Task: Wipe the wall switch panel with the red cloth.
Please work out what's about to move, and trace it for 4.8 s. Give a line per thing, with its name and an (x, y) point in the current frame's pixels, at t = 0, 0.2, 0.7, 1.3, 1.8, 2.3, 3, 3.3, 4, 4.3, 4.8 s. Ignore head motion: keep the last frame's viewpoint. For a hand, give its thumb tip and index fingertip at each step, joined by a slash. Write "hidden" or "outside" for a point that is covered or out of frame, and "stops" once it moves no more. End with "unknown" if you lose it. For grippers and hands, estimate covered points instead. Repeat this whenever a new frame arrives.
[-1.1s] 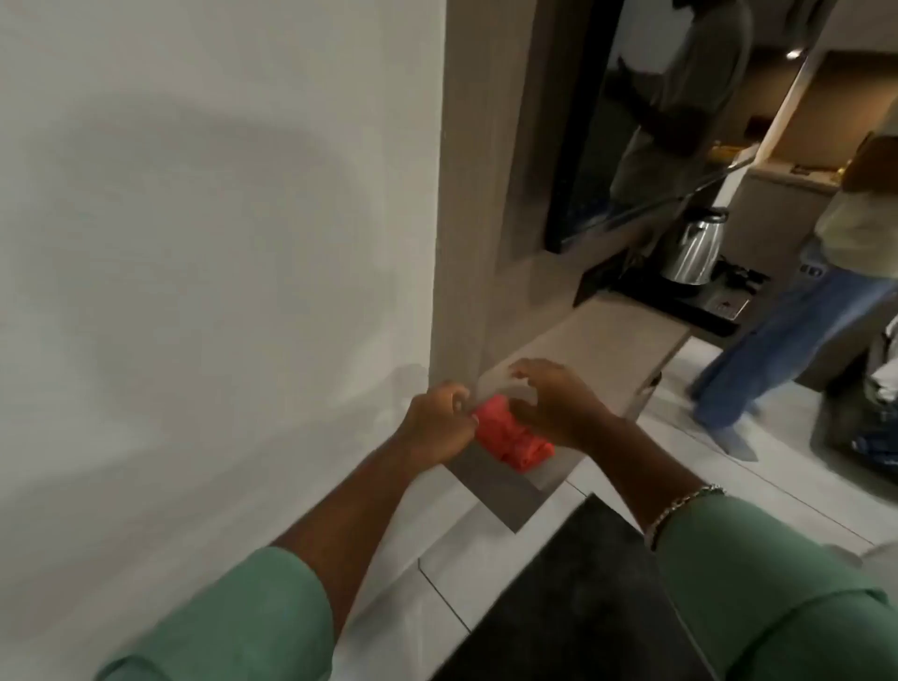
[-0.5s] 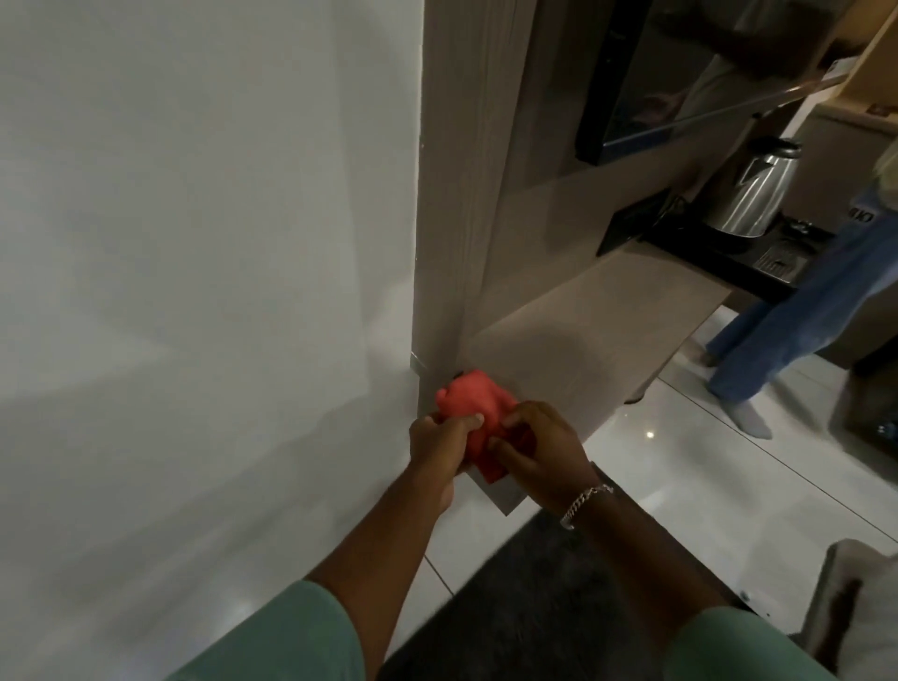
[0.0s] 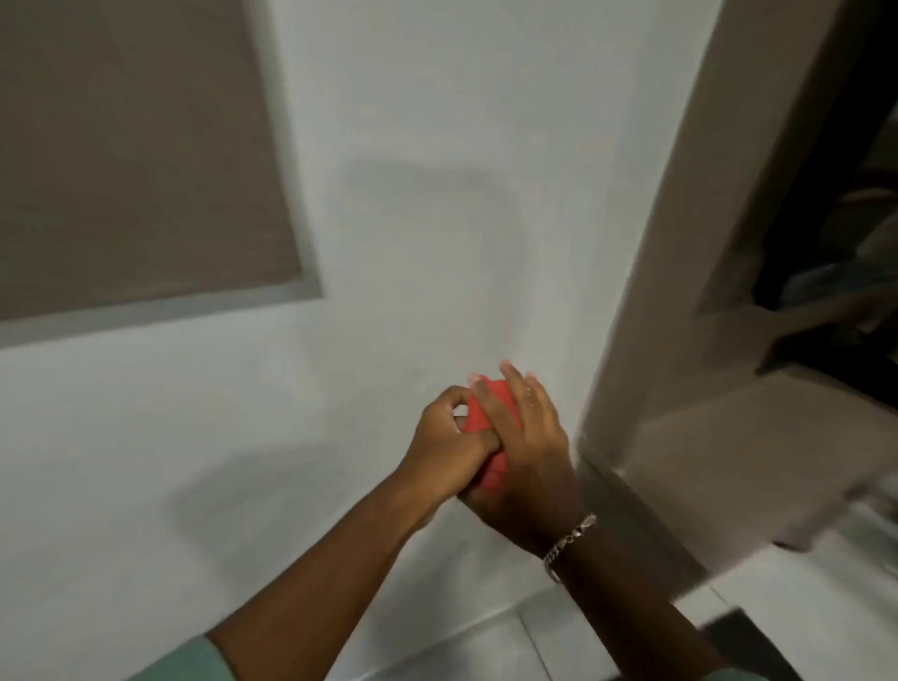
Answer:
red cloth: (492, 428) (286, 383) outside outside outside outside outside outside outside outside outside
left hand: (494, 419)/(486, 393) (300, 390)/(301, 344) unknown
right hand: (441, 462)/(457, 372) (285, 400)/(276, 311) outside outside outside outside outside outside outside outside outside

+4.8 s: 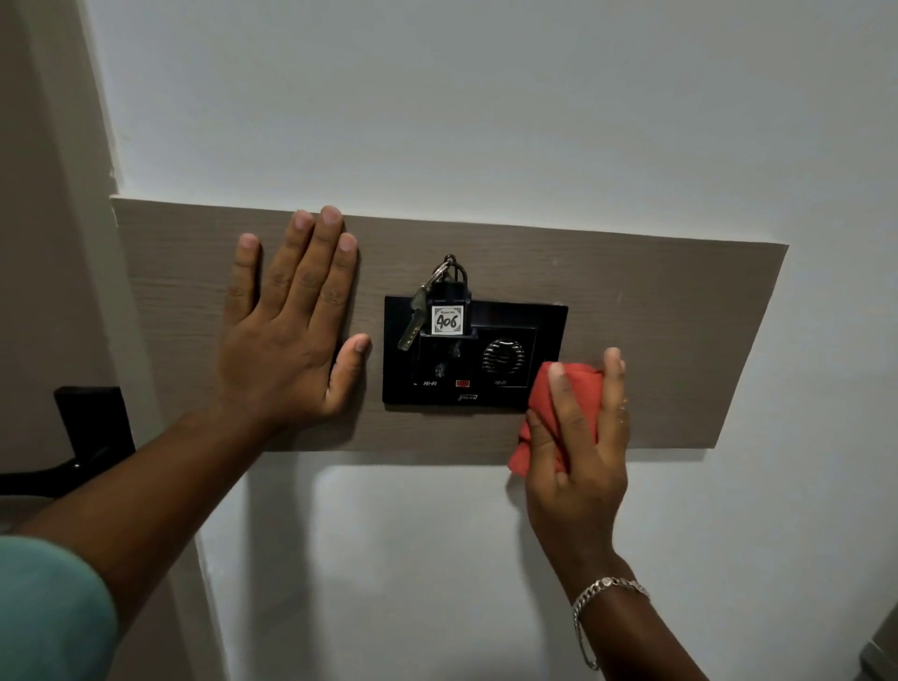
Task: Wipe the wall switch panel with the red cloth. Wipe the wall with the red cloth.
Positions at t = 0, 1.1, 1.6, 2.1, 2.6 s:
red cloth: (561, 414) (511, 365) (532, 363) (772, 666) outside
left hand: (359, 324)/(336, 229) (351, 365)/(352, 277) (534, 370)/(520, 371) (780, 609)/(760, 601) outside
right hand: (546, 408)/(576, 358) (484, 359)/(500, 284) (534, 372)/(528, 300) (789, 638)/(782, 578) outside

